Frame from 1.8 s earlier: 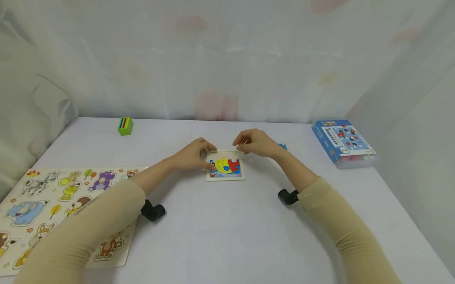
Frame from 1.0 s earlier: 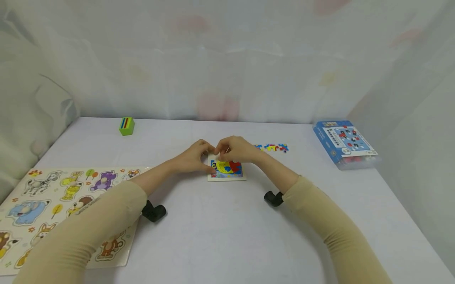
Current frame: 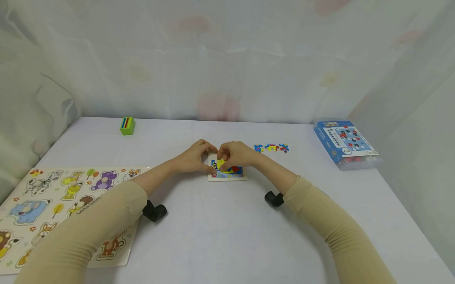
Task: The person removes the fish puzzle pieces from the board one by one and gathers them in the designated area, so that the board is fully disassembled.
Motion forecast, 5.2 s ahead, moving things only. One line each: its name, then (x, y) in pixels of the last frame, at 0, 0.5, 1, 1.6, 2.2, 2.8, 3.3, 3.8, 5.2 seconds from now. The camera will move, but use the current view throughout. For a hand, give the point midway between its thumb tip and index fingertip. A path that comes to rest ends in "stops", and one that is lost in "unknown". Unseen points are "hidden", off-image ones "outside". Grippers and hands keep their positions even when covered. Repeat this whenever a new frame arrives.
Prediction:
blue and yellow fish-eye puzzle piece: (216, 163) (217, 163) (217, 164) (216, 163) (216, 162) (218, 157) (231, 147) (248, 147) (260, 159)
right hand: (215, 165) (215, 165) (214, 165) (215, 164) (214, 161) (215, 154) (228, 146) (246, 146) (259, 157)

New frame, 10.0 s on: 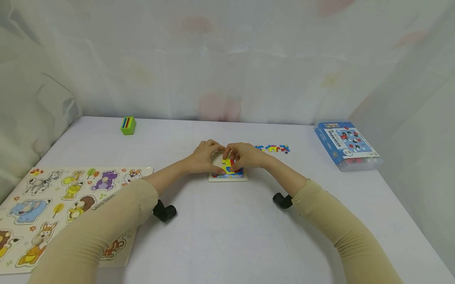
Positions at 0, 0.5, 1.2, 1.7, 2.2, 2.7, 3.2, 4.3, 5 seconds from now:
yellow fish-body puzzle piece: (227, 165) (227, 165) (228, 165) (228, 165) (228, 164) (228, 165) (228, 164) (234, 157) (255, 153)
right hand: (222, 165) (222, 164) (223, 164) (225, 163) (224, 162) (225, 162) (223, 160) (229, 153) (250, 148)

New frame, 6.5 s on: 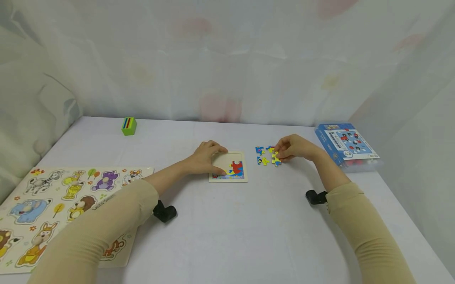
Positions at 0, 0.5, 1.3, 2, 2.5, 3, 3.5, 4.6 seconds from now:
right hand: (271, 155) (271, 157) (271, 157) (267, 151) (248, 154) (236, 159) (232, 164) (233, 166)

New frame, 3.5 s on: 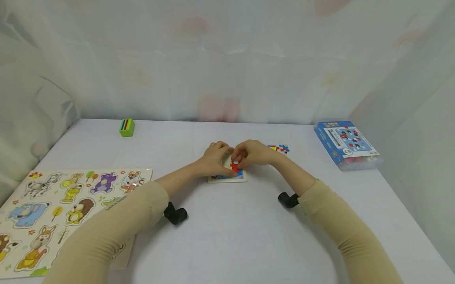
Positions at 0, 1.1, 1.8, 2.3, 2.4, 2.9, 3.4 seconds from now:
red fish-tail puzzle piece: (236, 166) (236, 166) (236, 166) (236, 166) (236, 166) (243, 159) (259, 154)
right hand: (231, 164) (231, 166) (232, 164) (231, 162) (231, 162) (239, 155) (254, 152)

